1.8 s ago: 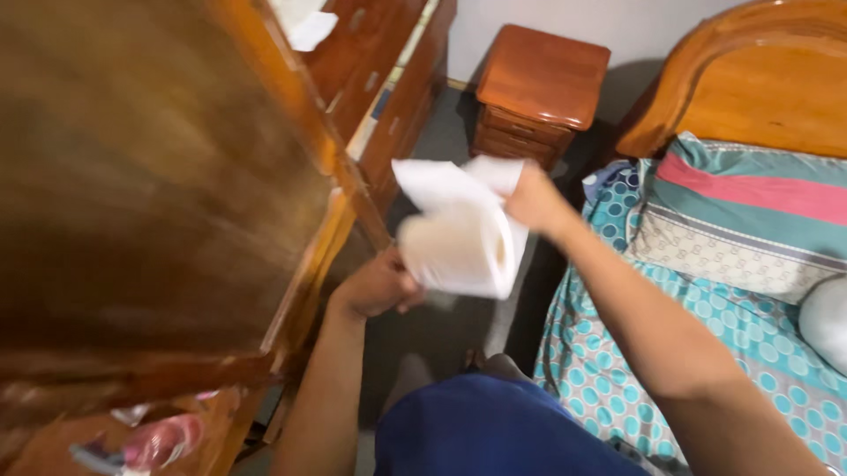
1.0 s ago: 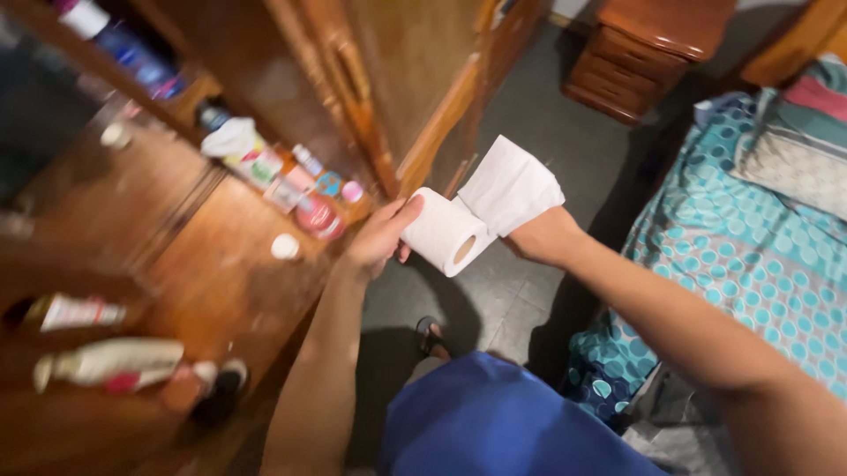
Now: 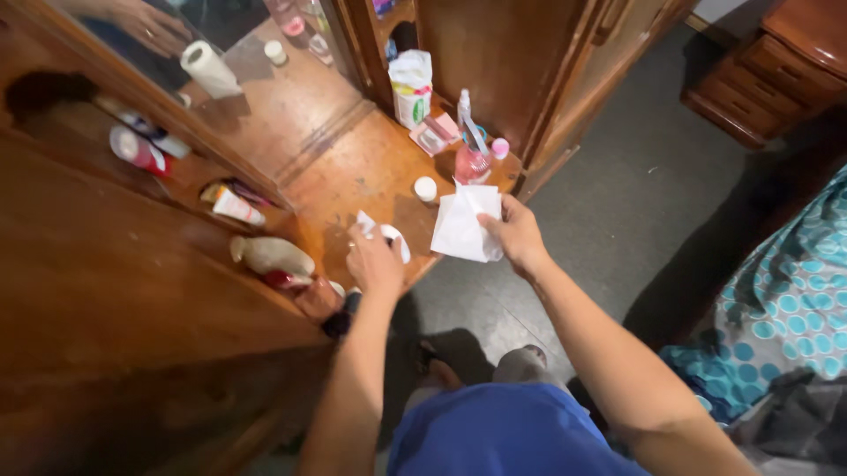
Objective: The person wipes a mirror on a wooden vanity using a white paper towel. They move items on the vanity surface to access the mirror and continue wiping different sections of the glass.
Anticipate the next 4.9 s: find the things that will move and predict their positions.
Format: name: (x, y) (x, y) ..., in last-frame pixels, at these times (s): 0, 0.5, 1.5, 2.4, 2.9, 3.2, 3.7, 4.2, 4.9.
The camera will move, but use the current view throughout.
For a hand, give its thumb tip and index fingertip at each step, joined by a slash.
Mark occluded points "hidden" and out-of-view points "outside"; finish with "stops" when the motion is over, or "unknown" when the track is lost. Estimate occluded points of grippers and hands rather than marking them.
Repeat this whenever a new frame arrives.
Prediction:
white toilet paper roll: (388, 245) (401, 231) stops
piece of white tissue paper: (466, 222) (517, 196) (477, 157) (491, 182) (472, 134) (432, 86) (407, 112) outside outside
pink spray bottle with gray trigger: (471, 157) (471, 157) (342, 92) (217, 3) outside outside (296, 145) (236, 160) (236, 160)
left hand: (401, 238)/(382, 224) (503, 195)/(499, 177) (380, 27)/outside outside outside outside (348, 141)/(318, 122) (354, 164)/(317, 153) (301, 166)/(280, 143)
right hand: (478, 215)/(479, 201) (520, 189)/(510, 178) (493, 144)/(485, 125) (506, 171)/(500, 156) (485, 115)/(475, 93) (443, 75)/(450, 56) (409, 91)/(409, 88) outside outside

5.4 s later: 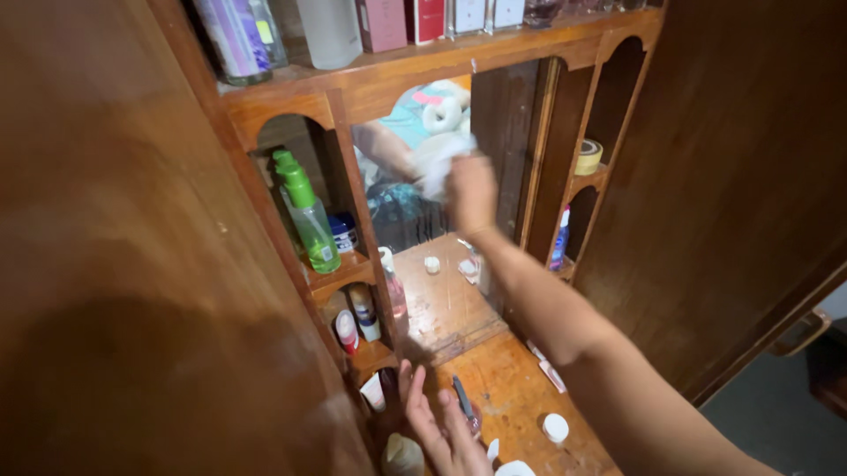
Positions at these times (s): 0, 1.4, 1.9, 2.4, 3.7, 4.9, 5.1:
piece of white tissue paper: (447, 161) (387, 136) (388, 118) (435, 100) (367, 134) (507, 121) (511, 82)
left hand: (445, 398)/(421, 373) (410, 247)/(370, 201) (410, 251)/(374, 201) (409, 253)/(392, 187) (409, 264)/(368, 226) (418, 263)/(378, 223) (419, 263)/(379, 226)
right hand: (455, 177)/(454, 167) (393, 166)/(387, 143) (365, 145)/(370, 126) (443, 109)/(437, 101) (364, 145)/(358, 133) (499, 128)/(512, 112) (506, 90)/(512, 73)

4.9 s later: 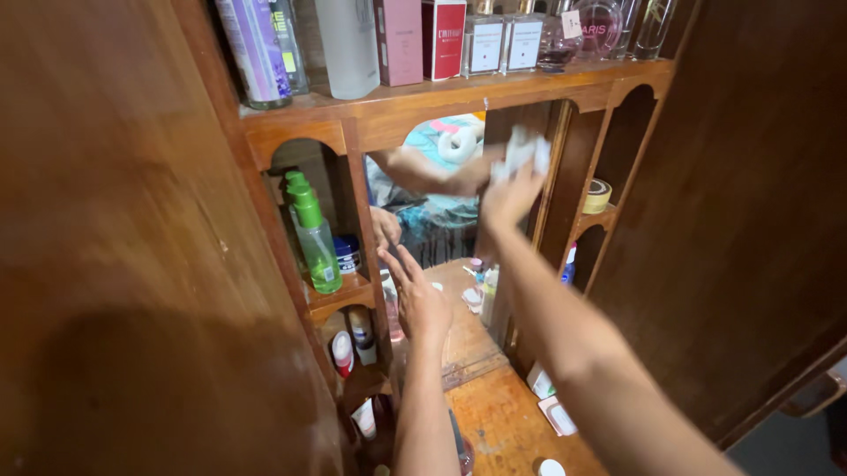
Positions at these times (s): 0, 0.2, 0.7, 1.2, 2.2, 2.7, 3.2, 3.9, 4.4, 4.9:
piece of white tissue paper: (525, 156) (531, 119) (530, 173) (519, 200) (524, 185) (525, 141) (520, 160) (515, 160) (511, 180) (473, 230)
left hand: (429, 287)/(393, 245) (430, 287)/(394, 248) (431, 284)/(393, 246) (430, 282)/(396, 242) (428, 284)/(399, 244) (428, 287)/(399, 249) (428, 288)/(398, 251) (428, 290)/(401, 252) (428, 293)/(400, 257) (414, 303)/(391, 272)
right hand: (517, 162)/(531, 148) (526, 127)/(533, 111) (513, 172)/(539, 167) (514, 198)/(529, 183) (513, 184)/(532, 170) (515, 167)/(524, 153) (520, 172)/(529, 158) (521, 166)/(532, 148) (519, 181)/(523, 169) (474, 230)/(477, 220)

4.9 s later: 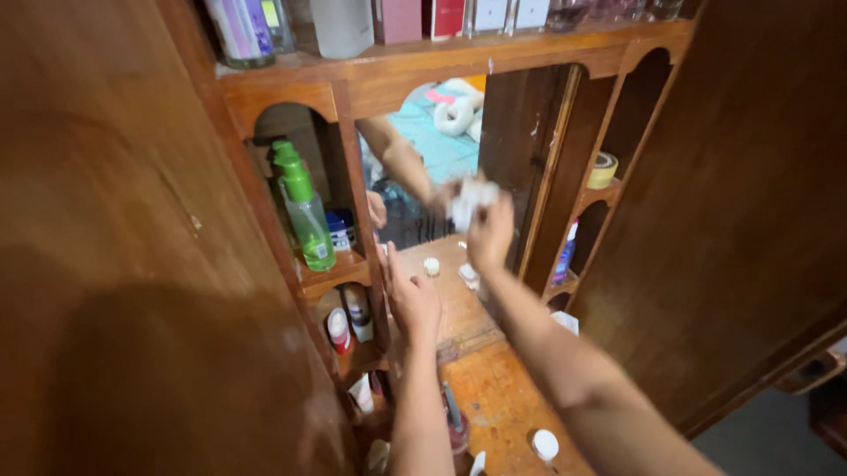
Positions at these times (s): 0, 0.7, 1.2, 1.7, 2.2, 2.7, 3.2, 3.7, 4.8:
piece of white tissue paper: (474, 202) (383, 132) (486, 136) (540, 150) (520, 165) (496, 250) (504, 289) (487, 273) (399, 265)
left hand: (413, 278)/(389, 246) (418, 322)/(398, 307) (418, 295)/(393, 273) (424, 256)/(389, 230) (428, 254)/(397, 230) (432, 279)/(406, 253) (454, 358)/(430, 331) (462, 361)/(440, 337) (439, 389)/(422, 372)
right hand: (474, 202)/(478, 192) (400, 158)/(393, 133) (479, 161)/(482, 150) (527, 166)/(543, 152) (529, 167)/(544, 158) (504, 229)/(508, 231) (509, 260)/(511, 263) (501, 261)/(501, 259) (403, 286)/(393, 276)

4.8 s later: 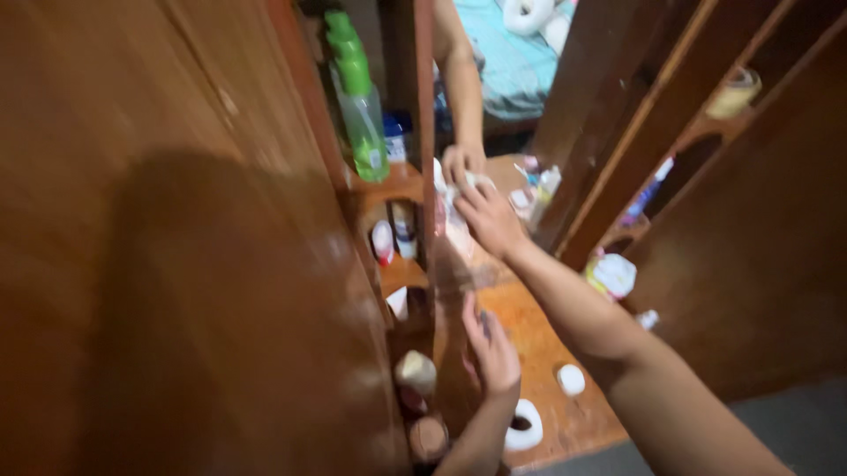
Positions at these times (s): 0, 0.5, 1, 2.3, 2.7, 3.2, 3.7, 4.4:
piece of white tissue paper: (468, 189) (453, 236) (447, 242) (474, 225) (555, 220) (527, 217) (491, 222) (493, 262)
left hand: (492, 323)/(476, 303) (446, 303)/(436, 296) (443, 315)/(438, 309) (437, 320)/(437, 320) (455, 311)/(454, 308) (461, 284)/(460, 289) (455, 295)/(448, 293) (453, 292)/(456, 286)
right hand: (470, 213)/(461, 201) (455, 244)/(446, 225) (455, 254)/(450, 247) (481, 244)/(477, 237) (550, 218)/(558, 219) (528, 223)/(537, 211) (501, 236)/(495, 225) (495, 271)/(486, 262)

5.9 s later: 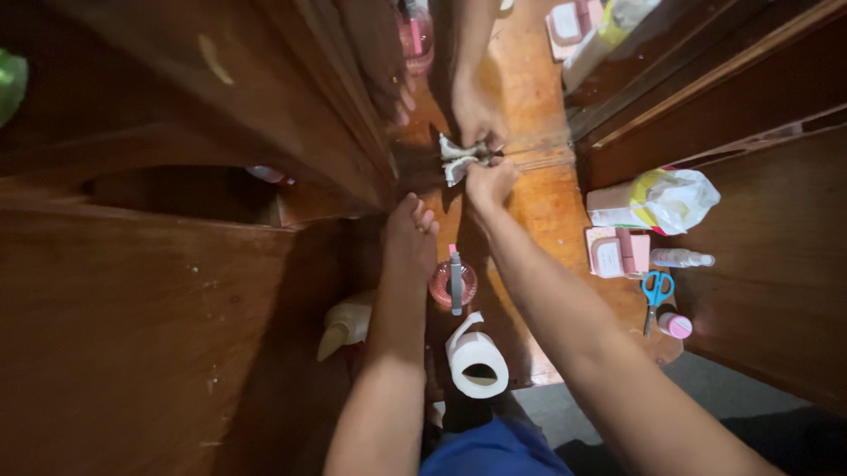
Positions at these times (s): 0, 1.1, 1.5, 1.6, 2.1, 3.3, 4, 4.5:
piece of white tissue paper: (463, 167) (554, 247) (559, 233) (581, 225) (518, 152) (498, 237) (663, 68) hidden
pink spray bottle with gray trigger: (454, 283) (502, 272) (509, 289) (507, 288) (431, 284) (432, 314) stops
left hand: (411, 196)/(418, 197) (533, 265)/(519, 235) (543, 279)/(525, 250) (541, 280)/(526, 252) (466, 273)/(434, 250) (493, 243)/(489, 225) (438, 239)/(433, 218) (419, 229)/(423, 218)
right hand: (480, 162)/(489, 161) (565, 241)/(556, 218) (572, 225)/(567, 204) (599, 214)/(602, 198) (516, 176)/(508, 159) (519, 259)/(515, 235) (631, 107)/(655, 95) (760, 19)/(799, 14)

